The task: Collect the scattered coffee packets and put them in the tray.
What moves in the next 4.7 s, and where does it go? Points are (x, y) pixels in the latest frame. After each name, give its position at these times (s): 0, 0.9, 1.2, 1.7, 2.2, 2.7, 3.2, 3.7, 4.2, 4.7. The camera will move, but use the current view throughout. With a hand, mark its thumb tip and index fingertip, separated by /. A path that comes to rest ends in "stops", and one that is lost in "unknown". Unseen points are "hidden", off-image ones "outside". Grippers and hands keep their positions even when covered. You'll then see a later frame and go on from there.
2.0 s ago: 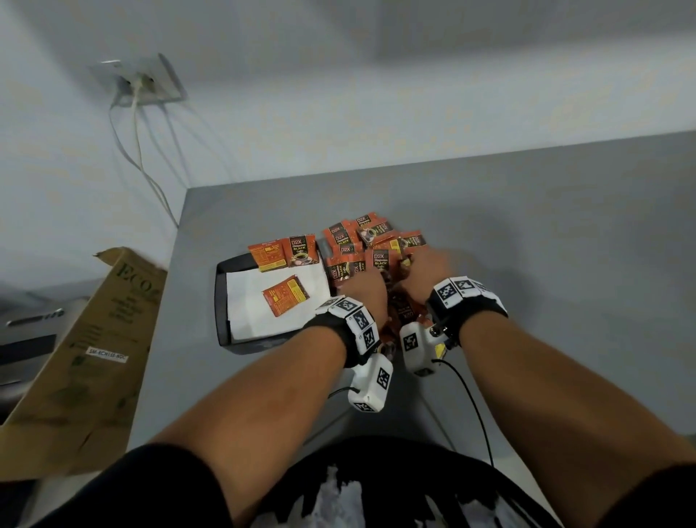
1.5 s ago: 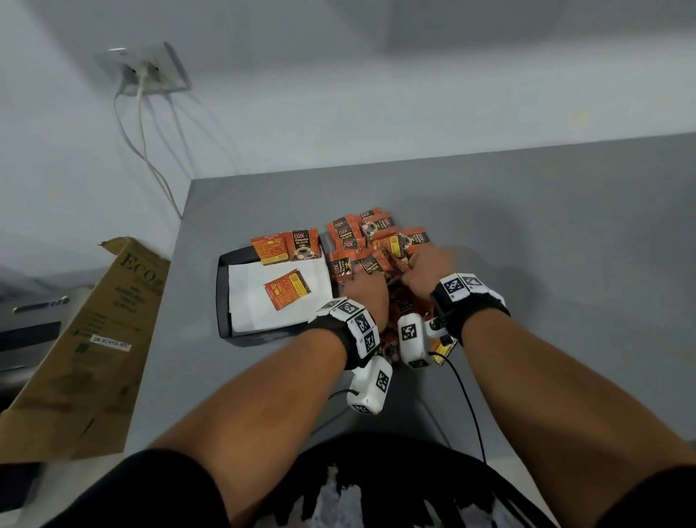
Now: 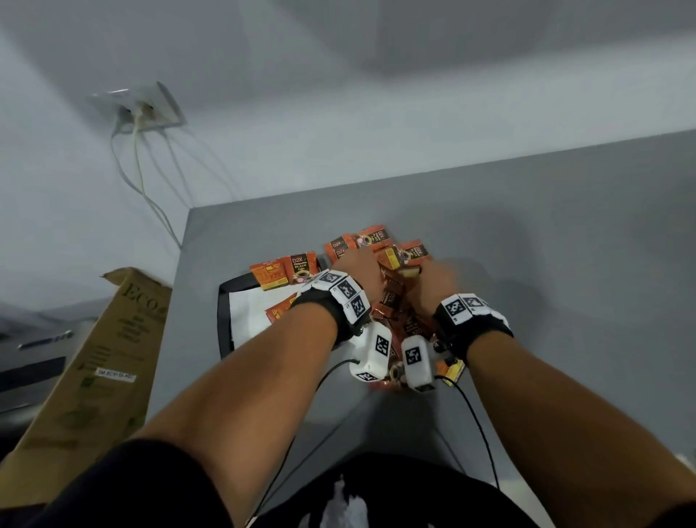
bunch of orange coffee packets: (407, 274) (390, 272) (409, 244) (393, 273) (426, 243) (402, 269) (435, 253) (412, 255) (284, 322) (292, 339)
handful of orange coffee packets: (383, 272) (369, 267) (369, 264) (373, 257) (377, 262) (384, 256) (392, 259) (328, 249) (270, 327) hidden
left hand: (369, 276)/(363, 277) (351, 275)/(354, 255) (353, 279)/(352, 271) (359, 296)/(354, 285) (365, 293)/(365, 285) (383, 262)/(371, 257) (386, 260)/(386, 246) (336, 237)/(325, 224) (274, 345)/(268, 325) (283, 372)/(276, 339)
right hand: (411, 286)/(412, 286) (389, 281)/(389, 281) (411, 252)/(421, 258) (394, 281)/(397, 281) (422, 255)/(432, 266) (403, 281)/(415, 265) (429, 262)/(433, 271) (410, 268)/(418, 256) (296, 326)/(281, 314) (289, 358)/(287, 334)

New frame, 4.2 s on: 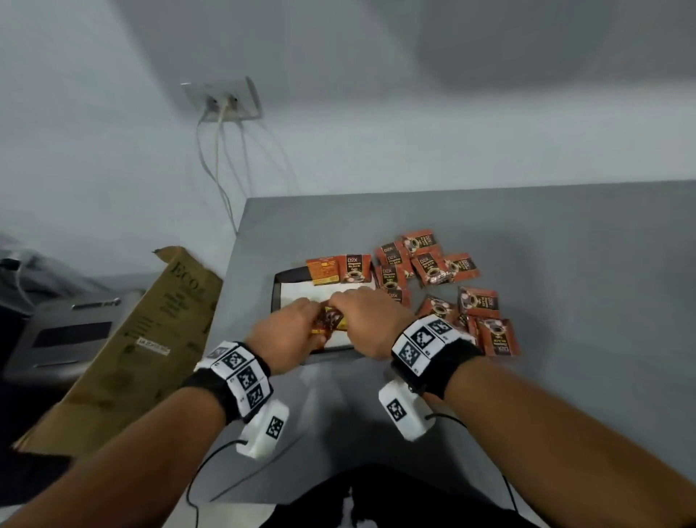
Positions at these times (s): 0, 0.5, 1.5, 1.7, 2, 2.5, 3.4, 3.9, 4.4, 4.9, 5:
bunch of orange coffee packets: (329, 319) (331, 337) (327, 322) stops
handful of orange-brown coffee packets: hidden hidden (479, 299) (485, 303) (490, 302) (478, 294) (498, 333) (496, 329) (464, 329) (469, 327) (504, 316)
handful of orange coffee packets: hidden hidden hidden hidden hidden (470, 318) (461, 325) (460, 362) (441, 341) (447, 308) (452, 306)
left hand: (325, 339)/(320, 319) (332, 367)/(326, 334) (434, 300)/(428, 299) (456, 305)/(448, 310) (442, 319)/(431, 286) (457, 305)/(460, 317) (443, 320)/(457, 311) (430, 362)/(452, 349) (420, 337)/(421, 335) (428, 305)/(457, 292) (434, 308)/(457, 296)
right hand: (350, 324)/(335, 310) (339, 354)/(338, 330) (478, 304)/(494, 316) (487, 327)/(493, 322) (511, 318)/(512, 308) (477, 307)/(465, 281) (490, 349)/(506, 333) (503, 339)/(519, 319) (455, 360)/(453, 331) (458, 350)/(474, 329) (492, 341)/(506, 337)

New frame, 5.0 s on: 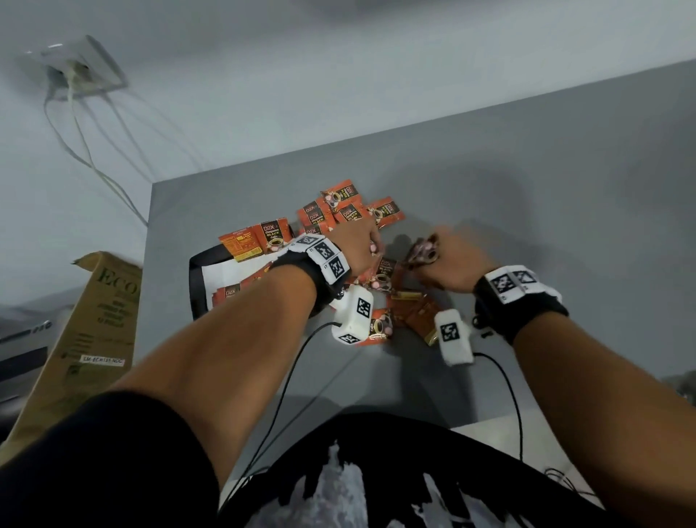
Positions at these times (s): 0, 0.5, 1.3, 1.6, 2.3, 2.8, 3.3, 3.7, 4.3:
bunch of orange coffee packets: (234, 292) (234, 292) (234, 292) (234, 292) (234, 292) (234, 292) (234, 292) (234, 292) (247, 308)
handful of orange-brown coffee packets: (423, 251) (428, 212) (387, 215) (406, 214) (411, 316) (413, 316) (353, 248) (255, 279) hidden
handful of orange coffee packets: (373, 253) (401, 276) (396, 279) (385, 251) (383, 329) (391, 335) (261, 237) (242, 292) hidden
left hand: (355, 258)/(377, 242) (393, 277)/(384, 251) (376, 275)/(377, 270) (376, 256)/(382, 245) (355, 340)/(380, 309) (388, 344)/(387, 320) (253, 239)/(260, 220) (232, 305)/(236, 296) (252, 348)/(246, 288)
right hand: (416, 278)/(427, 272) (416, 240)/(429, 228) (390, 238)/(387, 207) (407, 235)/(416, 206) (422, 349)/(428, 310) (417, 344)/(431, 305) (335, 270)/(332, 252) (248, 294)/(254, 266) (258, 346)/(252, 282)

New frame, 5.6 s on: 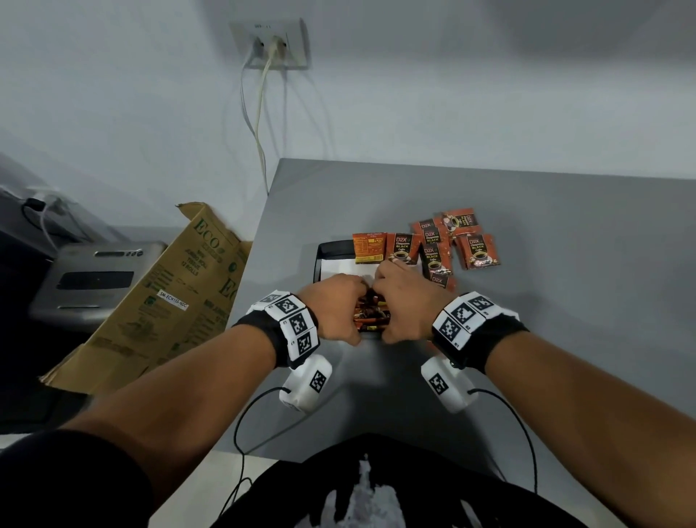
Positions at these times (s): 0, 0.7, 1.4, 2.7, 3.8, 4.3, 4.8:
bunch of orange coffee packets: (371, 310) (371, 311) (370, 310) (382, 305) (375, 309) (358, 301) (358, 301)
handful of orange-yellow coffee packets: (520, 343) (520, 343) (520, 343) (520, 343) (520, 343) (520, 343) (524, 328)
handful of orange coffee packets: (458, 340) (458, 340) (458, 340) (458, 340) (458, 340) (458, 340) (473, 357)
left hand: (362, 342)/(357, 311) (369, 336)/(366, 289) (378, 334)/(366, 294) (387, 320)/(375, 286) (362, 279)/(370, 282) (468, 306)/(471, 307) (464, 350)/(472, 326)
right hand: (379, 341)/(375, 297) (382, 334)/(374, 289) (369, 340)/(368, 284) (380, 332)/(383, 279) (372, 317)/(381, 291) (503, 322)/(505, 318) (521, 335)/(510, 328)

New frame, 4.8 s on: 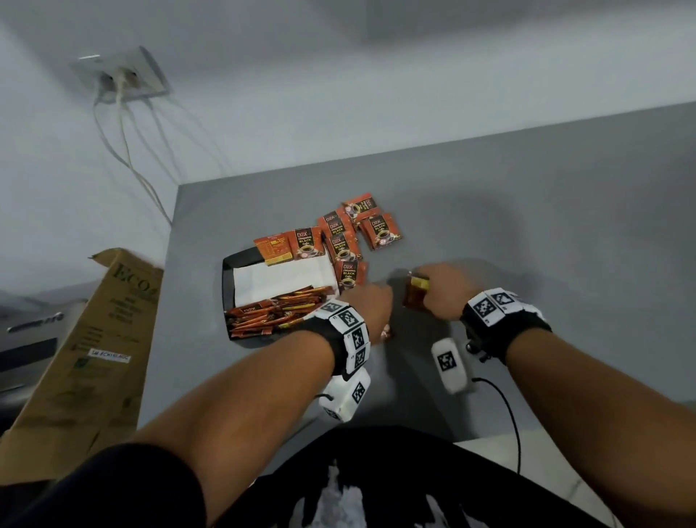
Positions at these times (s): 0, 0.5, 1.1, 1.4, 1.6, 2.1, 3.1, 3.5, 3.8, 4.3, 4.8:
handful of orange-yellow coffee packets: (416, 291) (387, 222) (385, 219) (389, 221) (387, 224) (391, 211) (386, 202) (386, 214) (387, 223) (403, 225) (400, 224)
handful of orange coffee packets: (385, 330) (372, 286) (358, 238) (369, 246) (377, 252) (370, 234) (370, 214) (346, 214) (373, 225) stops
left hand: (379, 326)/(384, 301) (384, 278)/(382, 262) (372, 270)/(373, 256) (377, 262)/(382, 258) (367, 247)/(374, 229) (369, 259)/(359, 240) (377, 227)/(358, 210) (368, 228)/(346, 220) (367, 240)/(354, 220) (366, 242)/(353, 221) (372, 252)/(360, 229)
right hand: (427, 298)/(417, 294) (382, 226)/(395, 213) (387, 226)/(394, 212) (375, 220)/(387, 207) (392, 228)/(385, 226) (384, 237)/(387, 213) (390, 198)/(376, 187) (384, 222)/(378, 209) (380, 235)/(381, 221) (410, 247)/(397, 225) (391, 245)/(392, 232)

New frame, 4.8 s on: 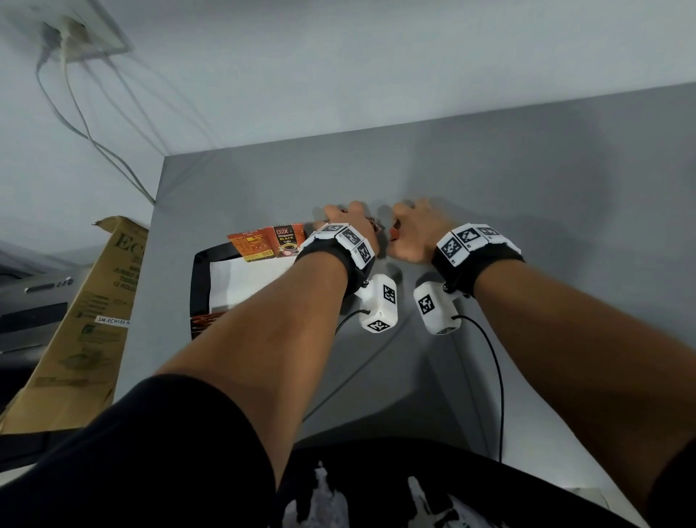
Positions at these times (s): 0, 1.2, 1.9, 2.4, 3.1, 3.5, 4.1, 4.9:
bunch of orange coffee packets: (203, 322) (203, 322) (203, 322) (203, 322) (193, 339) (194, 340) (206, 340) (196, 342)
handful of orange-yellow coffee packets: (395, 231) (277, 242) (252, 272) (249, 277) hidden hidden hidden hidden
handful of orange coffee packets: (374, 225) (229, 237) (224, 270) (208, 270) hidden hidden hidden hidden
left hand: (366, 253)/(356, 223) (250, 237)/(231, 216) (230, 273)/(230, 254) (213, 283)/(211, 258) (241, 345)/(243, 291) (215, 294)/(231, 289) (247, 367)/(245, 286) (247, 356)/(244, 305)
right hand: (388, 248)/(392, 231) (285, 257)/(273, 226) (261, 293)/(255, 276) (239, 302)/(254, 279) (241, 364)/(255, 292) (236, 352)/(260, 285) (254, 365)/(258, 286) (242, 360)/(253, 293)

